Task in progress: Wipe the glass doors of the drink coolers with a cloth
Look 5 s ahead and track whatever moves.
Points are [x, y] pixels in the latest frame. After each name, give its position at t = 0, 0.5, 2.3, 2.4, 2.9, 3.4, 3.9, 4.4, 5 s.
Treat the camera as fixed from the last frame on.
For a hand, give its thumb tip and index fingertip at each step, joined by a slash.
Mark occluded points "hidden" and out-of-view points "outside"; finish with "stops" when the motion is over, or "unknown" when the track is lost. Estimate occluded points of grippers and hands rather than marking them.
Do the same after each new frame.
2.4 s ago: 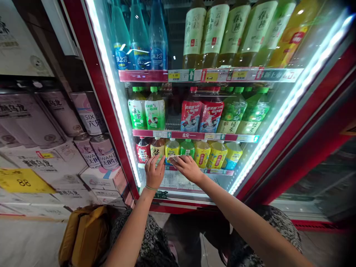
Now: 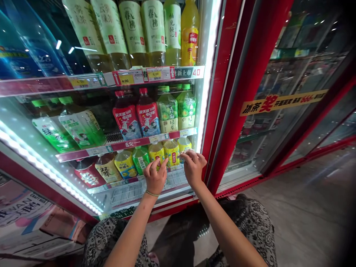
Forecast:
small crumpled white cloth: [183, 156] [194, 155] hidden [178, 163] [165, 160] [159, 169] [153, 179] [147, 173] [153, 167]
left hand: [163, 167]/[167, 160] [164, 169]/[169, 161] [150, 176]/[154, 169] [151, 176]/[156, 168] [152, 175]/[154, 168] [146, 174]/[147, 167] [140, 178]/[141, 171] [137, 179]/[139, 172] [142, 178]/[143, 171]
right hand: [189, 157]/[184, 153] [195, 161]/[191, 154] unknown

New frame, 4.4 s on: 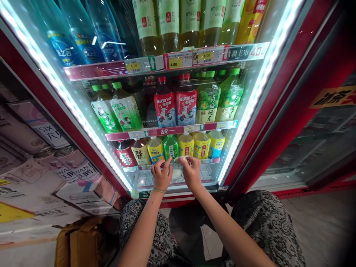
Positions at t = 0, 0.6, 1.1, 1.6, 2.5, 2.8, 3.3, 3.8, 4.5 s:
small crumpled white cloth: [179, 161] [185, 155] [214, 153] [219, 155] [213, 155] [211, 155] [201, 156] stops
left hand: [168, 166]/[170, 159] [172, 165]/[175, 158] [185, 162]/[188, 155] [195, 161]/[200, 155] [195, 161]/[200, 156] [190, 162]/[195, 156] [186, 162]/[189, 156] [182, 161]/[185, 155] [179, 161]/[182, 156]
right hand: [184, 162]/[177, 158] [192, 159]/[185, 155] [212, 158]/[209, 150] [223, 158]/[220, 152] unknown

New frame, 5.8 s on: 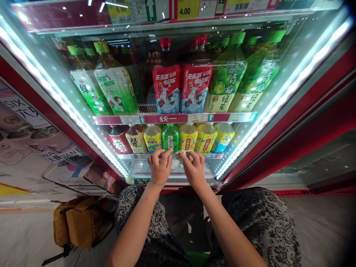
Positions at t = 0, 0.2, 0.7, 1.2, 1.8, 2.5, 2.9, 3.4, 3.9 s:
small crumpled white cloth: [180, 154] [190, 155] [193, 154] [195, 152] [193, 151] [182, 154] [186, 149] [178, 153] [173, 150]
left hand: [169, 156]/[171, 150] [169, 157]/[172, 151] [169, 158]/[172, 152] [167, 158]/[170, 151] [167, 158]/[170, 151] [165, 157]/[167, 150] [164, 157]/[167, 151] [161, 157]/[163, 150] [158, 157]/[159, 150]
right hand: [191, 160]/[184, 153] [195, 162]/[188, 153] [195, 161]/[189, 151] [196, 158]/[191, 149] [195, 158]/[189, 148] [188, 158]/[180, 151] [190, 156]/[181, 149] [183, 156]/[175, 150] [181, 155]/[172, 150]

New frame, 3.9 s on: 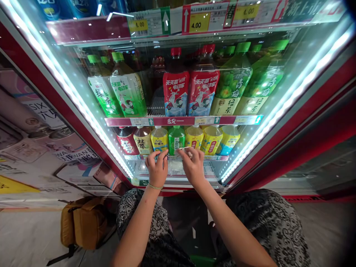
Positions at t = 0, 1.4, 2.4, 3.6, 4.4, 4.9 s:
small crumpled white cloth: [181, 151] [171, 157] [160, 158] [159, 154] [159, 156] [163, 154]
left hand: [165, 158]/[167, 151] [157, 158]/[159, 151] [151, 159]/[153, 150] [145, 161]/[146, 152] [147, 162]/[150, 154] [159, 158]/[160, 152]
right hand: [188, 156]/[180, 151] [177, 158]/[169, 152] [167, 159]/[159, 154] [163, 158]/[154, 153] [165, 160]/[160, 156] [173, 162]/[165, 155]

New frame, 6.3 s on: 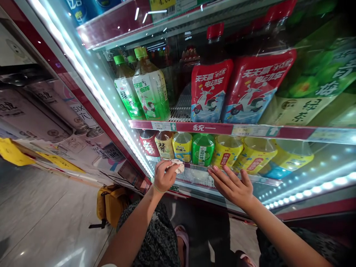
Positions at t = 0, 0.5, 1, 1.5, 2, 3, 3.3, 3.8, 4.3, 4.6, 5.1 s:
small crumpled white cloth: [178, 166] [169, 159] [187, 166] [162, 162] [165, 164] [149, 157] [156, 156] [154, 145] [160, 153] [151, 157] [165, 167]
left hand: [169, 167]/[176, 163] [171, 163]/[174, 158] [177, 164]/[182, 162] [162, 166]/[164, 164] [161, 167]/[162, 164] [152, 162]/[153, 158] [156, 160]/[158, 157] [158, 153]/[160, 149] [160, 159]/[164, 156] [154, 163]/[157, 160] [157, 167]/[160, 165]
right hand: [213, 179]/[205, 175] [214, 179]/[206, 174] [214, 179]/[206, 173] [213, 178]/[208, 171] [213, 178]/[208, 171] [187, 171]/[177, 165] [187, 171]/[178, 165] [187, 170]/[178, 165] [187, 169]/[179, 164] [187, 169]/[179, 164] [179, 173]/[170, 167]

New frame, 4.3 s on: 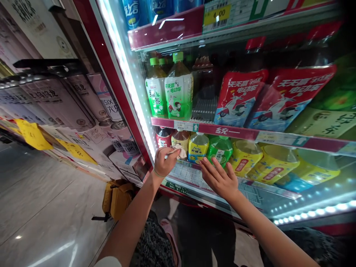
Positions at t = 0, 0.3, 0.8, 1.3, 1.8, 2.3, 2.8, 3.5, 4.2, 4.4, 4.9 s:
small crumpled white cloth: [179, 151] [169, 155] [181, 167] [162, 159] [170, 162] [176, 159] [177, 155] [152, 149] [148, 156] [163, 160] [154, 159]
left hand: [179, 157]/[184, 155] [171, 161]/[176, 158] [173, 166]/[176, 163] [166, 165]/[167, 160] [164, 163]/[165, 159] [168, 157]/[170, 154] [167, 153]/[169, 149] [155, 154]/[156, 151] [154, 160]/[155, 157] [159, 161]/[161, 160] [157, 161]/[157, 156]
right hand: [204, 171]/[198, 164] [204, 170]/[198, 164] [197, 174]/[189, 166] [192, 169]/[186, 161] stops

